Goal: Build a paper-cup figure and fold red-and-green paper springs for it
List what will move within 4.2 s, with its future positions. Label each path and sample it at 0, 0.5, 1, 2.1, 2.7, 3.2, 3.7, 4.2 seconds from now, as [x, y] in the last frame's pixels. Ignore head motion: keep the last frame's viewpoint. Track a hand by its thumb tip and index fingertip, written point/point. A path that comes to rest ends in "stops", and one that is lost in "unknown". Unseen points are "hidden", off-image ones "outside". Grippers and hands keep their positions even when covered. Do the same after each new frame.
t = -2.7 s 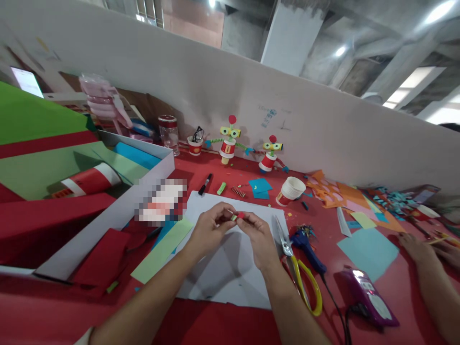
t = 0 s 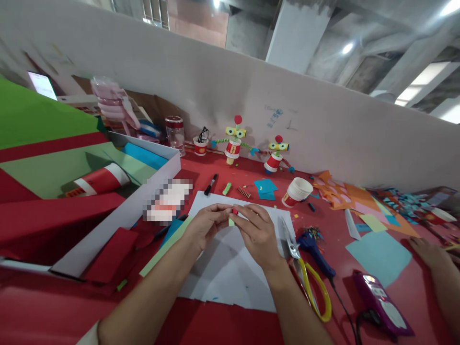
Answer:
left hand: [234, 209]/[231, 208] [236, 212]/[234, 206] [238, 214]/[238, 206] [241, 219]/[241, 203] [242, 218]/[242, 204] [238, 213]/[237, 203] [238, 214]/[235, 203] [233, 208]/[232, 202]
right hand: [242, 222]/[226, 216] [242, 221]/[232, 217] [241, 216]/[240, 217] [241, 216]/[239, 215] [242, 215]/[240, 213] [237, 217]/[236, 206] [237, 219]/[234, 208] [242, 217]/[241, 208]

